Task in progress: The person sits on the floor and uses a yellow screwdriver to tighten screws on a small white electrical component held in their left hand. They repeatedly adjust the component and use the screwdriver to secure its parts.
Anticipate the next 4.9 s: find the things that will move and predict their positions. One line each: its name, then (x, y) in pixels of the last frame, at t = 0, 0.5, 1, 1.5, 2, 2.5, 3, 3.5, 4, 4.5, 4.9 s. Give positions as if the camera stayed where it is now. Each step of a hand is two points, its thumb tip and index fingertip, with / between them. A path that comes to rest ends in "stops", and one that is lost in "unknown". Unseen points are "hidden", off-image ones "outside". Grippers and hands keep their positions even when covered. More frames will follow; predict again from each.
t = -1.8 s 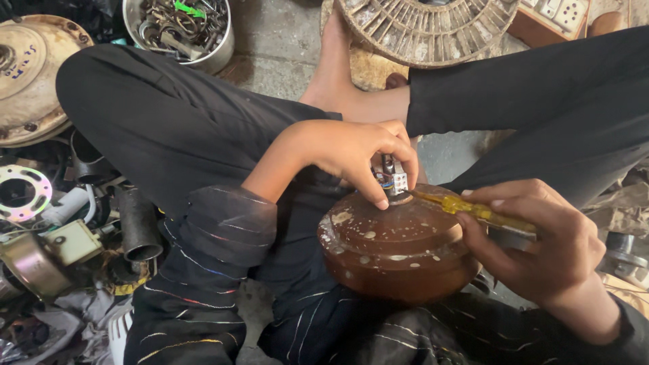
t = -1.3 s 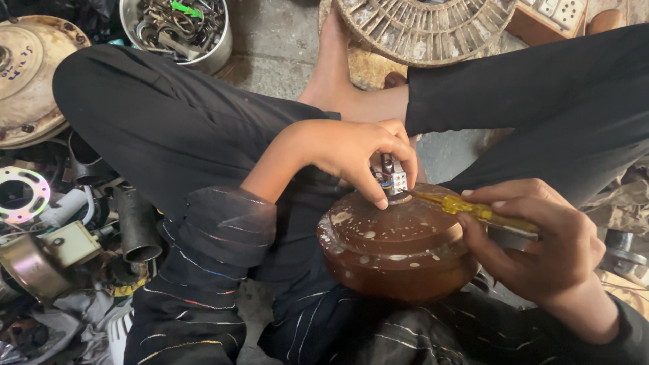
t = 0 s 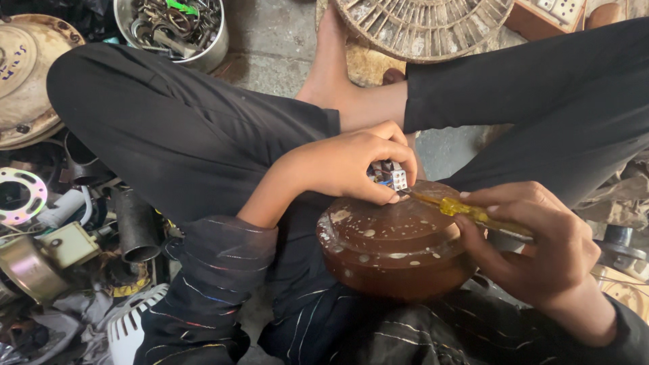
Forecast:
yellow screwdriver: (469, 211) (469, 210) (476, 212) (484, 212) (483, 210) (479, 208) (477, 206) (477, 206) (484, 206) (478, 206) (465, 207)
right hand: (456, 215)/(507, 196) (457, 215)/(507, 194) (467, 214)/(521, 195) (478, 215)/(532, 197) (476, 216)/(526, 197) (473, 212)/(526, 193) (471, 209)/(521, 191) (467, 208)/(514, 192) (480, 205)/(530, 190) (470, 206)/(526, 190) (456, 220)/(483, 193)

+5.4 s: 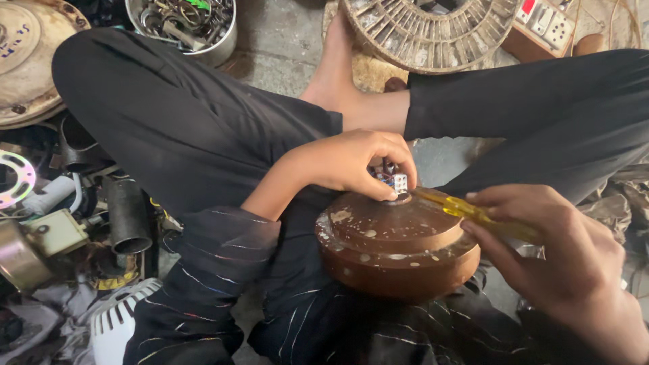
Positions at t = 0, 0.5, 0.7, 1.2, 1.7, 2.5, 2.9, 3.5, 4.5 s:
yellow screwdriver: (473, 212) (474, 216) (473, 217) (461, 217) (452, 220) (450, 217) (482, 220) (493, 218) (488, 220)
brown ceiling fan motor: (398, 244) (399, 243) (398, 243) (398, 243) (397, 244) (395, 241) (413, 239) stops
small white terminal block: (400, 184) (401, 183) (401, 182) (401, 182) (402, 183) (400, 182) (420, 182) stops
left hand: (388, 200)/(408, 190) (397, 201)/(408, 190) (396, 201)/(408, 191) (397, 201)/(408, 191) (394, 202)/(407, 191) (374, 204)/(380, 180) (388, 209)/(392, 198) (397, 192)/(392, 189) (405, 193)/(400, 194)
right hand: (467, 222)/(505, 200) (471, 223)/(511, 211) (470, 225)/(508, 211) (456, 225)/(483, 209) (453, 230)/(461, 208) (458, 240)/(460, 217) (481, 232)/(501, 215) (494, 226)/(521, 206) (492, 228)/(520, 210)

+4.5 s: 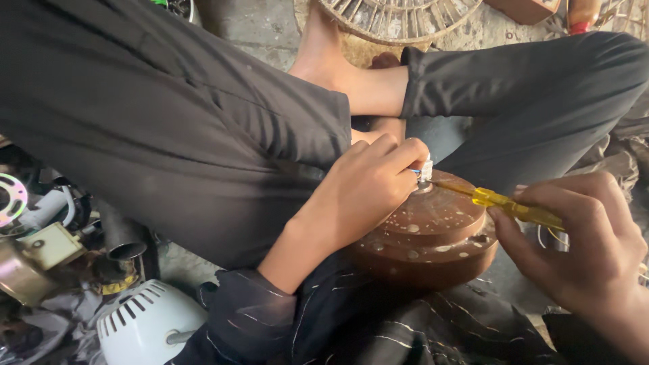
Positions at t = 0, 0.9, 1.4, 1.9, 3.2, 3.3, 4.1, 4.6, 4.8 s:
yellow screwdriver: (497, 203) (496, 204) (497, 203) (496, 203) (496, 208) (496, 209) (499, 206) (489, 198) (466, 193)
brown ceiling fan motor: (422, 230) (430, 225) (432, 227) (432, 226) (431, 224) (432, 224) (434, 221) (430, 228) (427, 228)
left hand: (407, 183)/(401, 184) (403, 183)/(402, 179) (397, 186)/(397, 181) (406, 178)/(402, 173) (418, 177)/(409, 172) (417, 177)/(408, 174) (416, 177)/(409, 171) (413, 180)/(406, 177) (413, 183)/(407, 179)
right hand: (502, 210)/(532, 190) (493, 211)/(527, 196) (494, 212)/(526, 195) (492, 213)/(522, 195) (497, 219)/(527, 207) (496, 220)/(526, 212) (491, 221)/(522, 212) (507, 226)/(508, 200) (469, 222)/(476, 193)

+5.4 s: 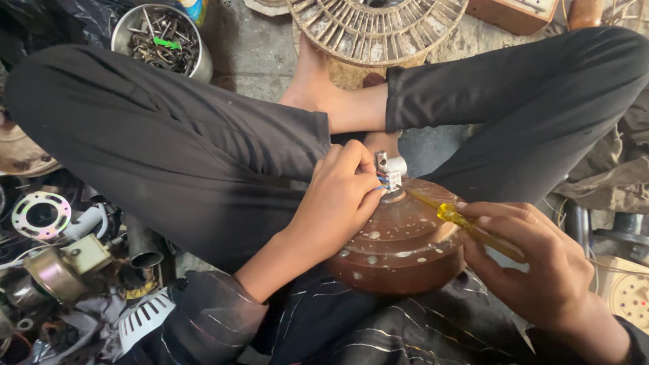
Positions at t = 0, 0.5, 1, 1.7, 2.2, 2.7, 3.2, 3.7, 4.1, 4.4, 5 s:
yellow screwdriver: (462, 221) (461, 223) (455, 221) (439, 208) (438, 208) (431, 209) (434, 202) (429, 206) stops
brown ceiling fan motor: (398, 237) (397, 237) (396, 237) (397, 237) (390, 235) (387, 236) (390, 235) (387, 238) (388, 240) (388, 239) (383, 240)
left hand: (382, 195)/(375, 192) (381, 194)/(375, 190) (382, 194)/(377, 190) (381, 193)/(374, 190) (375, 192)/(371, 190) (374, 191)/(368, 189) (371, 196)/(368, 198) (367, 197)/(367, 200) (372, 195)/(370, 198) (373, 195)/(370, 196) (371, 165)/(356, 140)
right hand: (460, 230)/(496, 210) (456, 239)/(494, 224) (451, 234)/(486, 223) (454, 228)/(448, 207) (451, 233)/(452, 213) (436, 228)/(437, 205) (437, 229)/(439, 201) (433, 229)/(436, 206) (431, 215)/(442, 200) (428, 223)/(437, 204) (457, 242)/(419, 197)

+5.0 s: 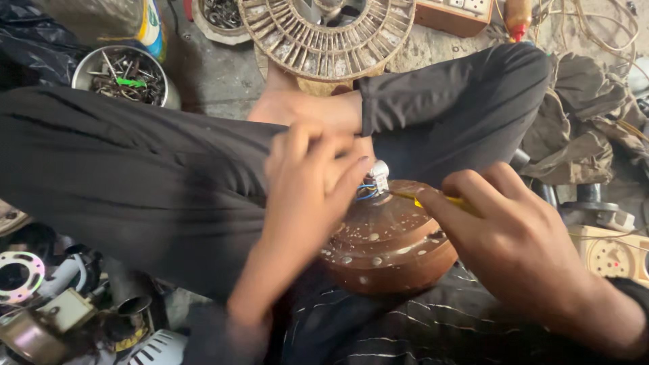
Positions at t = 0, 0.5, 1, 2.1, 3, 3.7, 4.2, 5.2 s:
yellow screwdriver: (431, 202) (398, 197) (396, 200) (402, 199) (410, 195) (426, 200) (495, 155) (494, 232)
brown ceiling fan motor: (391, 238) (375, 236) (368, 237) (367, 238) (369, 237) (373, 239) (383, 232) (387, 227)
small white terminal block: (381, 184) (373, 182) (365, 183) (364, 185) (365, 180) (369, 185) stops
left hand: (368, 169)/(349, 147) (369, 161)/(373, 166) (366, 158)/(360, 166) (365, 159)/(355, 167) (358, 158)/(363, 152) (361, 166)/(371, 165) (380, 154)/(344, 162) (371, 158)/(374, 143)
right hand: (461, 227)/(419, 190) (439, 225)/(425, 209) (431, 226)/(417, 205) (401, 214)/(415, 199) (398, 211)/(423, 204) (409, 181)/(439, 216) (508, 150)/(499, 170) (439, 178)/(416, 150)

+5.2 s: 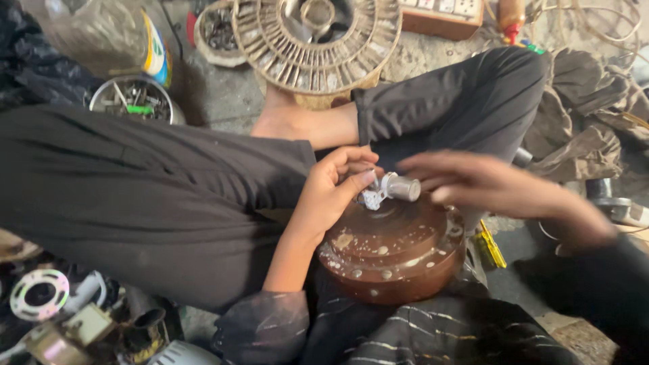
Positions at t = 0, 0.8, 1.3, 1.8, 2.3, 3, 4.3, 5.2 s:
brown ceiling fan motor: (391, 243) (433, 234) (412, 218) (401, 215) (396, 217) (388, 224) (392, 226) (394, 223)
small white terminal block: (372, 200) (423, 205) (413, 182) (404, 179) (395, 187) (388, 193) (396, 198) (395, 192)
left hand: (371, 176)/(374, 159) (426, 180)/(397, 190) (368, 177)/(372, 158) (369, 172)/(372, 156) (365, 183)/(369, 154) (360, 171)/(357, 163) (373, 163)/(376, 148) (365, 197)/(358, 171)
right hand: (441, 190)/(417, 163) (409, 180)/(391, 170) (413, 163)/(395, 147) (402, 148)/(390, 135) (527, 145)/(539, 137) (417, 181)/(406, 143) (416, 179)/(395, 158) (404, 162)/(387, 139)

